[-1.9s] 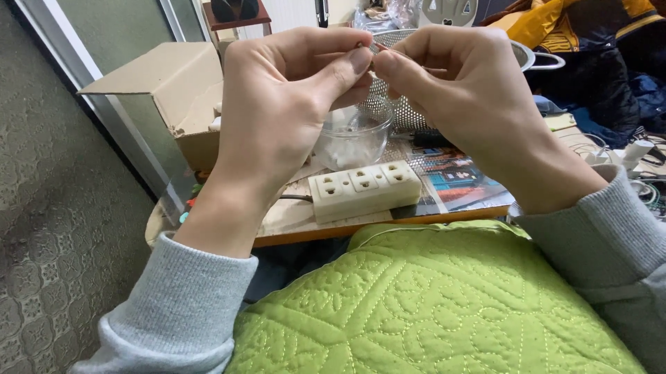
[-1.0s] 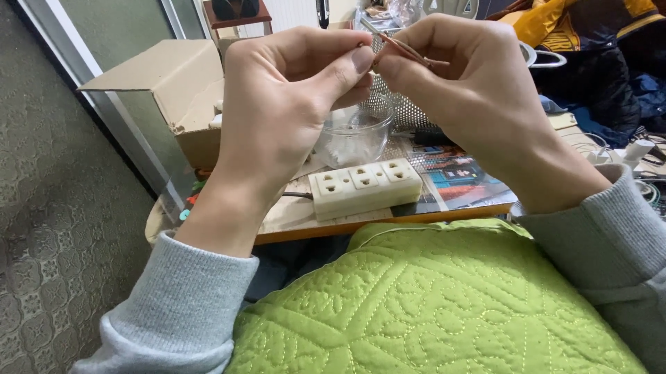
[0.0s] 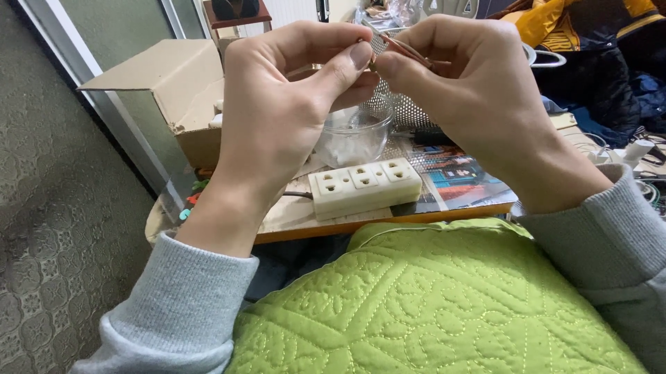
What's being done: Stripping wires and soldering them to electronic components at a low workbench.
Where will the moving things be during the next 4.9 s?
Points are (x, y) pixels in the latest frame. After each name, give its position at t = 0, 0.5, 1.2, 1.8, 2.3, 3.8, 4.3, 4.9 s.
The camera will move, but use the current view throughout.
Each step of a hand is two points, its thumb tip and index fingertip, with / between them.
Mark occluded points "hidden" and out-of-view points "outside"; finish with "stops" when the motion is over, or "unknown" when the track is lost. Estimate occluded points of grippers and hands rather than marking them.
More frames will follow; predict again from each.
black cable with red and white wires ending in metal pins: (395, 46) (396, 45) (378, 45) (376, 49) (374, 51) (376, 47) (376, 55) (377, 72)
left hand: (367, 55)/(371, 37) (369, 61)/(372, 37) (368, 71)/(369, 36) (366, 67)/(363, 36) (354, 63)/(352, 20) (354, 59)/(341, 8) (345, 54)/(333, 10) (359, 57)/(351, 18)
right hand: (378, 65)/(377, 66) (378, 67)/(376, 63) (383, 64)/(375, 65) (380, 65)/(369, 59) (381, 67)/(370, 64) (385, 62)/(370, 54) (383, 72)/(368, 54) (380, 81)/(387, 80)

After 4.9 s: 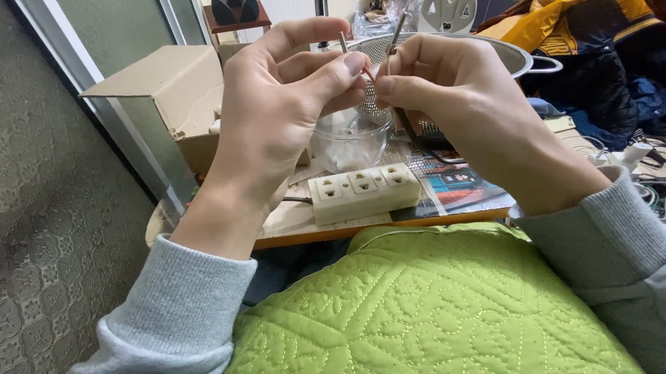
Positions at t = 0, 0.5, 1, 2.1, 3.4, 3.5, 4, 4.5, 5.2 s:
black cable with red and white wires ending in metal pins: (375, 80) (374, 68) (371, 66) (370, 69) (362, 66) (360, 65) (358, 60) stops
left hand: (357, 66)/(349, 29) (348, 61)/(339, 12) (327, 50)/(340, 39) (338, 62)/(340, 40) (340, 50)/(358, 49) (329, 44)/(344, 42) (330, 46)/(349, 38) (330, 44)/(353, 43) (330, 43)/(353, 42)
right hand: (378, 89)/(385, 88) (381, 76)/(386, 94) (383, 72)/(389, 94) (373, 80)/(373, 80) (374, 80)/(391, 65) (371, 80)/(372, 68) (369, 82)/(368, 79) (367, 84)/(366, 83) (365, 88)/(365, 89)

